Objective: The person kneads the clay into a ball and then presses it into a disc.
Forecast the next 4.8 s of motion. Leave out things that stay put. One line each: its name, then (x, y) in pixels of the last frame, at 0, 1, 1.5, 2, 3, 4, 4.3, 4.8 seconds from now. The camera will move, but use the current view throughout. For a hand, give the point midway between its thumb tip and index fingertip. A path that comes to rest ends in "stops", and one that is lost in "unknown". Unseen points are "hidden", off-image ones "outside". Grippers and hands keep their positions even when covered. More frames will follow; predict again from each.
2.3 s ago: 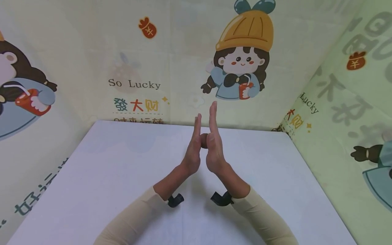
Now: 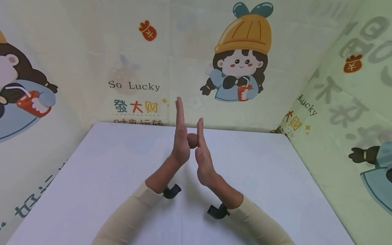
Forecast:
brown clay ball: (192, 141) (198, 141) (204, 141) (207, 143) (202, 141) (190, 138) (190, 137) (195, 138)
left hand: (181, 111) (190, 120) (199, 129) (201, 134) (194, 121) (178, 104) (179, 106) (187, 113)
right hand: (200, 134) (205, 128) (213, 119) (216, 117) (210, 126) (198, 138) (197, 136) (202, 131)

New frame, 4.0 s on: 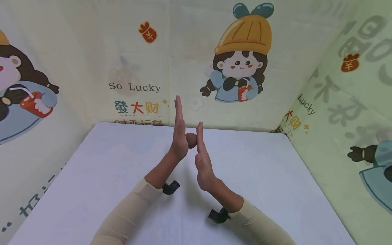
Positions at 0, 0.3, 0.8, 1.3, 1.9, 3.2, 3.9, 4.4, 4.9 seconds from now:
brown clay ball: (191, 140) (191, 140) (197, 140) (202, 140) (210, 142) (200, 137) (193, 137) (194, 137) (199, 138)
left hand: (179, 107) (180, 108) (188, 115) (195, 123) (205, 133) (190, 113) (181, 105) (183, 108) (191, 116)
right hand: (199, 140) (199, 139) (203, 134) (208, 127) (219, 116) (206, 128) (200, 136) (200, 136) (207, 130)

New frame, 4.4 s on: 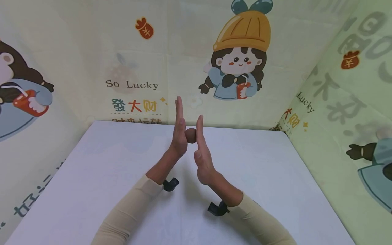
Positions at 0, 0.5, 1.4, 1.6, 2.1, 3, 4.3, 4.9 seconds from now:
brown clay ball: (191, 135) (197, 136) (207, 137) (208, 136) (206, 137) (198, 137) (193, 137) (200, 139)
left hand: (180, 106) (189, 114) (201, 127) (201, 127) (199, 125) (188, 113) (183, 109) (193, 120)
right hand: (198, 135) (204, 129) (217, 117) (217, 116) (216, 118) (205, 130) (199, 139) (205, 130)

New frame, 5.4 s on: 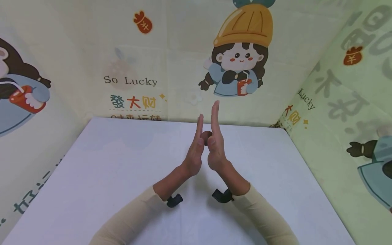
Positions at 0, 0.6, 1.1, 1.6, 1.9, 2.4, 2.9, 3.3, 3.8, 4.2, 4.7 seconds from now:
brown clay ball: (206, 137) (208, 139) (207, 138) (203, 137) (200, 136) (193, 134) (190, 134) (194, 135) (204, 138) (208, 137) (210, 137)
left hand: (200, 126) (202, 132) (199, 128) (194, 120) (189, 115) (180, 105) (178, 102) (186, 108) (197, 122) (203, 128) (204, 129)
right hand: (213, 120) (218, 116) (215, 119) (211, 123) (207, 127) (201, 132) (199, 137) (203, 134) (211, 126) (218, 119) (219, 115)

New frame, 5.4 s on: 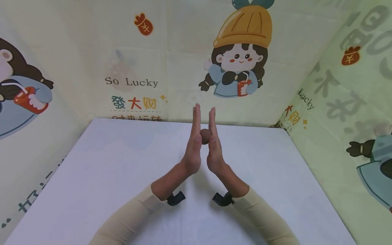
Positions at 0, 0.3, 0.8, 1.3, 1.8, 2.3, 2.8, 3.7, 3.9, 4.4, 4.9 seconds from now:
brown clay ball: (205, 136) (202, 136) (193, 134) (193, 133) (198, 132) (208, 133) (211, 133) (206, 132) (204, 131) (195, 131) (189, 131)
left hand: (198, 120) (192, 113) (181, 102) (183, 103) (191, 109) (203, 120) (207, 126) (199, 117) (193, 111) (182, 100) (176, 96)
right hand: (213, 122) (209, 127) (202, 135) (201, 135) (206, 127) (216, 117) (224, 111) (215, 118) (212, 121) (202, 131) (197, 137)

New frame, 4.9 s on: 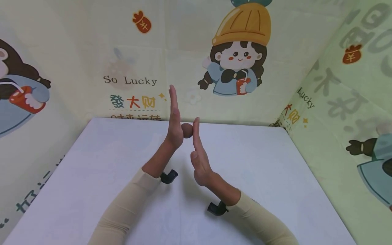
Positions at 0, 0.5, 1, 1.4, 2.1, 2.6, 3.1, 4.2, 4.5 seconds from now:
brown clay ball: (187, 130) (190, 131) (195, 131) (200, 132) (204, 133) (204, 132) (200, 130) (186, 131) (188, 131)
left hand: (174, 95) (181, 102) (188, 108) (194, 115) (199, 123) (196, 119) (190, 111) (172, 97) (175, 99)
right hand: (194, 137) (196, 134) (200, 128) (205, 121) (214, 113) (213, 115) (209, 118) (194, 135) unknown

